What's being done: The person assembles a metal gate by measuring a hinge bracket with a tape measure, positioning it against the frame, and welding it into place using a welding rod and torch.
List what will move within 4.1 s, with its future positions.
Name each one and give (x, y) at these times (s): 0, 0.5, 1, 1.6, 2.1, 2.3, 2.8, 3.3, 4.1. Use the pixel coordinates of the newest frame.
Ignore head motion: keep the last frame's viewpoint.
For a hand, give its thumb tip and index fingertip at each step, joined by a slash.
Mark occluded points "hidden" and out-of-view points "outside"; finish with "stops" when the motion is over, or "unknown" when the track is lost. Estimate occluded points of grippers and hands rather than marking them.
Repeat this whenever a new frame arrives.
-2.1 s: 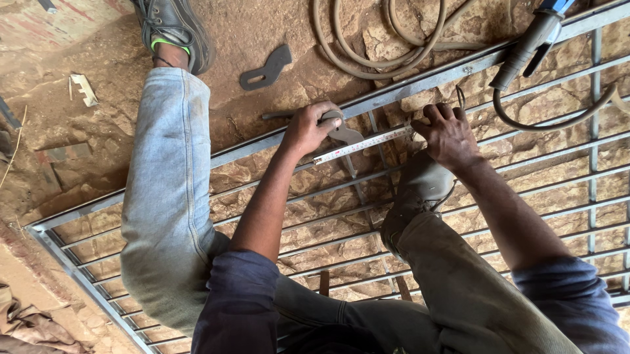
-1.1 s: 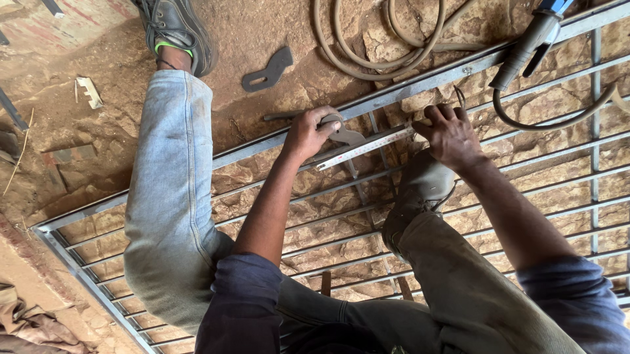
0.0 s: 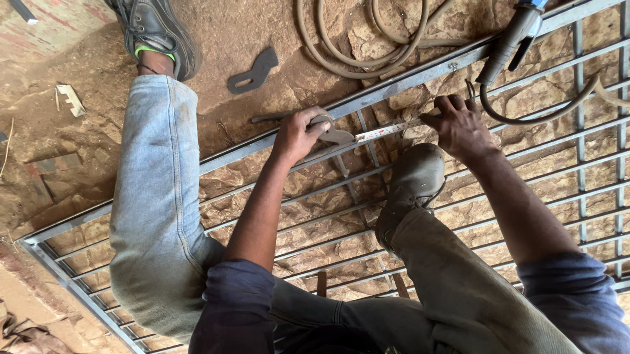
blue and white tape measure: (435, 116) (440, 104) stops
blue and black welding electrode holder: (515, 36) (515, 36) (515, 36) (515, 28) (544, 47) (552, 106) (427, 180) (419, 175) (438, 196)
left hand: (329, 125)/(328, 119) (328, 125)/(327, 120) (327, 127)/(328, 121) (331, 136)/(332, 129) (333, 138)/(335, 132) stops
right hand: (435, 123)/(420, 122) (436, 101)/(427, 96) (438, 81)/(446, 55) (506, 39)/outside (524, 66)/(572, 49) (558, 129)/(540, 124) (429, 198)/(436, 170) (423, 194)/(422, 164) (447, 216)/(445, 188)

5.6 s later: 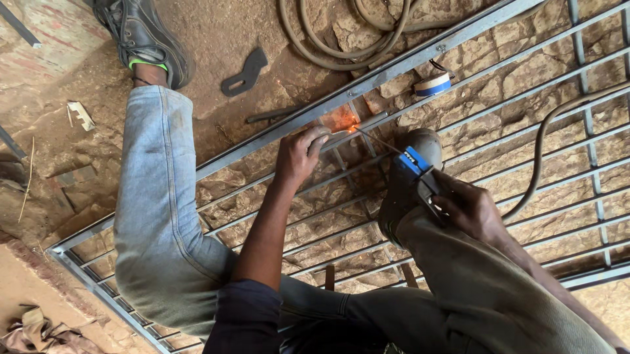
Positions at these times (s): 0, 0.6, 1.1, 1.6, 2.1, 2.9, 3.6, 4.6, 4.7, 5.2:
blue and black welding electrode holder: (429, 182) (423, 181) (420, 181) (420, 181) (424, 178) (428, 175) (442, 168) (581, 231) (593, 239) outside
curved slotted metal bracket: (333, 135) hidden hidden hidden (332, 134) (334, 136) (326, 128) (341, 160) (343, 161) (365, 258)
short round steel rod: (348, 133) (348, 133) (348, 133) (348, 133) (348, 133) (348, 133) (348, 133) (347, 118) (353, 116) (398, 188)
left hand: (326, 136)/(327, 129) (330, 140)/(329, 134) (322, 139)/(327, 132) (325, 138)/(329, 131) (327, 137)/(328, 130) (327, 139)/(329, 132) (319, 108)/(308, 118) (347, 190)/(346, 172) (347, 193)/(346, 174) (359, 287)/(360, 266)
right hand: (438, 201)/(440, 172) (435, 202)/(435, 176) (434, 201)/(429, 180) (432, 201)/(429, 178) (432, 199)/(436, 170) (436, 198)/(440, 170) (448, 189)/(457, 162) (524, 276)/(541, 251) (527, 275)/(544, 251) (604, 278)/(621, 251)

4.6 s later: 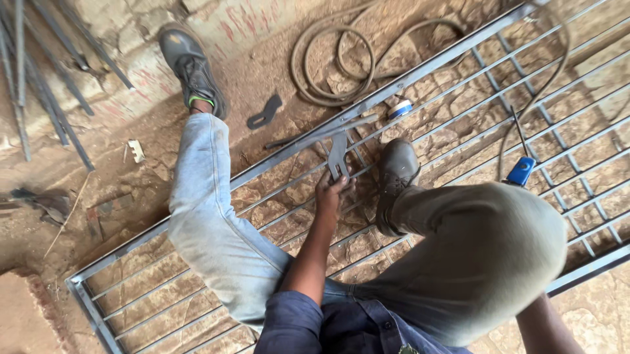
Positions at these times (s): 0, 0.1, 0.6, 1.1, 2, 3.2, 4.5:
blue and black welding electrode holder: (520, 174) (529, 177) (560, 173) outside (544, 162) (473, 124) (476, 114)
curved slotted metal bracket: (338, 155) (339, 149) (357, 161) (356, 122) (407, 80) (410, 79) hidden
short round steel rod: (340, 129) (343, 122) (373, 124) (371, 107) (420, 72) (421, 75) (426, 77)
left hand: (345, 178)/(342, 167) (344, 174)/(342, 161) (356, 193)/(356, 179) (361, 137)/(343, 121) (404, 86)/(396, 90) (401, 91)/(393, 95) (420, 89)/(408, 85)
right hand: (493, 220)/(502, 203) (495, 219)/(504, 201) (544, 199)/(549, 179) outside (545, 177)/(548, 162) (458, 147)/(479, 121) (462, 140)/(481, 106)

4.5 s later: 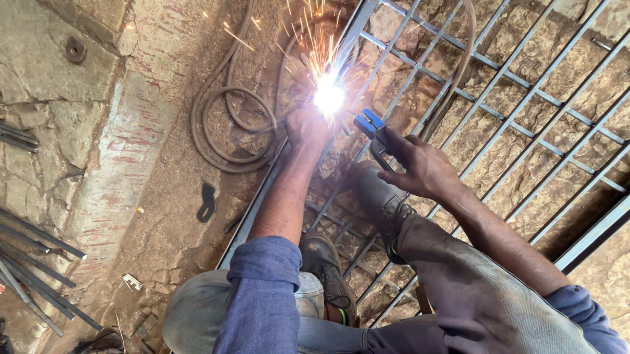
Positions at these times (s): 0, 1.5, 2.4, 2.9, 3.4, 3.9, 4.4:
blue and black welding electrode holder: (386, 140) (440, 112) (401, 111) (397, 108) (398, 105) (403, 85) (405, 72)
short round steel rod: (328, 98) hidden (349, 65) stops
left hand: (329, 113)/(316, 114) (324, 83)/(309, 92) (306, 71)/(303, 49) (312, 65)/(307, 51) (313, 57)/(311, 47) (312, 60)/(312, 49) (313, 62)/(312, 53)
right hand: (382, 179)/(388, 125) (429, 148)/(459, 104) (393, 156)/(412, 105) (384, 150)/(407, 96) (386, 146)/(406, 93) (398, 127)/(405, 87) (406, 110)/(404, 72)

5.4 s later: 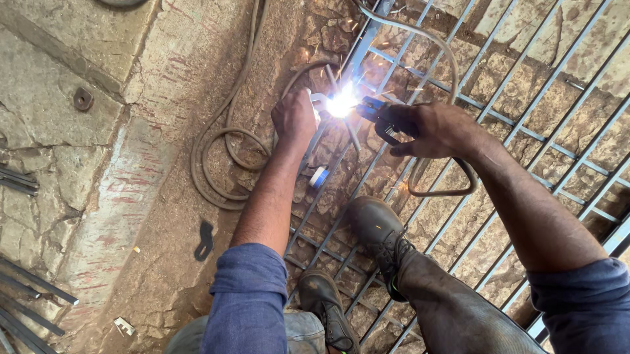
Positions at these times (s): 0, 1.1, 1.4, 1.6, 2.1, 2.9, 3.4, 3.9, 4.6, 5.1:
blue and black welding electrode holder: (391, 116) (388, 118) (388, 119) (388, 118) (388, 119) (389, 118) (389, 119) (421, 91) (417, 91) (389, 123)
curved slotted metal bracket: (319, 101) (320, 102) (319, 101) (321, 101) (317, 102) (318, 101) (322, 104) (327, 102) (330, 111) (331, 113)
left hand: (313, 106)/(308, 101) (312, 109)/(307, 103) (309, 104)/(306, 101) (312, 105)/(306, 102) (310, 104)/(308, 99) (309, 107)/(310, 99) (309, 102)/(310, 99) (310, 106)/(313, 88) (318, 111)/(314, 124) (320, 120)/(310, 123)
right hand: (388, 152)/(383, 114) (391, 153)/(388, 114) (390, 154)/(386, 120) (388, 154)/(384, 123) (388, 154)/(380, 123) (391, 153)/(381, 123) (392, 153)/(385, 119) (424, 130)/(438, 86) (412, 134)/(431, 82) (386, 159)/(396, 114)

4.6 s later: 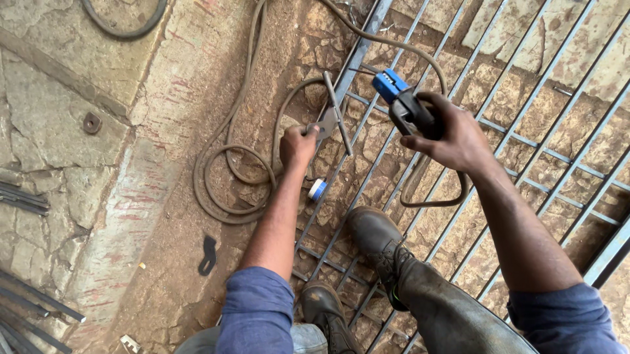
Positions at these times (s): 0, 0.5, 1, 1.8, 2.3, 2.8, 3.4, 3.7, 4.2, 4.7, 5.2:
blue and black welding electrode holder: (405, 103) (381, 134) (382, 132) stops
right hand: (402, 144)/(418, 94) (380, 169)/(388, 125) (379, 167)/(382, 123) (379, 162)/(387, 126) (377, 161)/(385, 131) (379, 162)/(389, 133) (377, 163)/(387, 132) stops

